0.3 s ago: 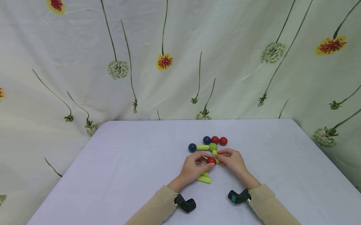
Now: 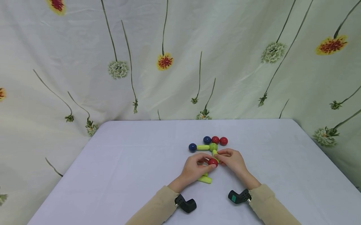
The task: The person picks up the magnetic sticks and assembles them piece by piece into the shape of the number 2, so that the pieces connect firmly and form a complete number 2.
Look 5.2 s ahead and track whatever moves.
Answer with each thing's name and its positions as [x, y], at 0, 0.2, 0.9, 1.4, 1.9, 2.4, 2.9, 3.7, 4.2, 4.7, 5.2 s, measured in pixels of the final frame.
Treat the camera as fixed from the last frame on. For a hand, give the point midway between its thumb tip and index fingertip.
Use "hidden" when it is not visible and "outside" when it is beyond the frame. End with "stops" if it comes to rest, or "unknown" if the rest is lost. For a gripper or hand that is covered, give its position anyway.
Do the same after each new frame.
left hand: [207, 162] [207, 163] [209, 165] [209, 165] [209, 165] [209, 166] [209, 166] [207, 165] [202, 162] [197, 162] [195, 163]

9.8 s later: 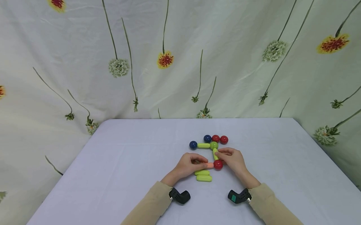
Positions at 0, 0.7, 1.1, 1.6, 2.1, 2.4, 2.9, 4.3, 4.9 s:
right hand: [210, 151] [209, 153] [211, 160] [210, 164] stops

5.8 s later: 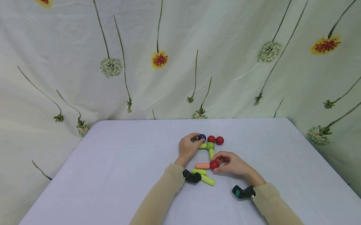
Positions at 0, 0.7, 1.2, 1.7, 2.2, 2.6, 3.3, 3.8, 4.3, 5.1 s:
blue magnetic ball: [202, 137] [207, 138] [207, 138] [207, 139] [207, 139] [206, 138] [200, 133] [193, 140] [192, 151] [189, 158]
left hand: [195, 137] [195, 135] [195, 135] [199, 135] [201, 137] [200, 136] [193, 131] [186, 139] [183, 150] [181, 156]

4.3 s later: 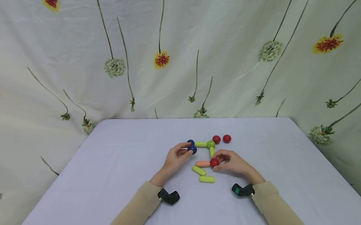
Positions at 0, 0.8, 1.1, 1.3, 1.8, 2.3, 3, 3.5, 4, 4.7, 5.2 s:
red magnetic ball: [214, 163] [214, 163] [213, 161] [213, 161] [212, 160] [211, 158] [211, 157] [211, 157] [210, 156] stops
salmon pink magnetic stick: [202, 164] [202, 164] [202, 163] [202, 163] [201, 160] [200, 160] [200, 159] [199, 158] [199, 157] stops
blue magnetic ball: [192, 149] [190, 156] stops
lime green magnetic stick: [212, 153] [212, 153] [211, 151] [210, 151] [209, 149] [208, 148] [208, 148] [208, 147] stops
green magnetic ball: [211, 144] [211, 144] [209, 143] [209, 143] [208, 142] [207, 141] [207, 140] stops
lime green magnetic stick: [201, 144] [201, 144] [199, 143] [198, 143] [198, 142] [197, 142] [197, 140] stops
left hand: [184, 148] [182, 155] [182, 155] [182, 155] [180, 157] [181, 157] [181, 157] [181, 158] [181, 156] stops
right hand: [206, 163] [206, 162] [205, 161] [205, 160] [203, 159] [203, 157] [202, 157] [202, 156] [203, 155] [205, 154] [205, 153]

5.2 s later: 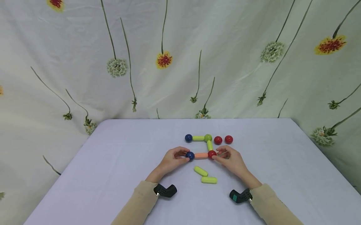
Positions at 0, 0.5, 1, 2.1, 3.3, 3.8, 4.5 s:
lime green magnetic stick: [201, 171] [201, 171] [201, 171] [201, 169] [196, 167] stops
right hand: [207, 154] [200, 158] [195, 163] [192, 167] [189, 165] stops

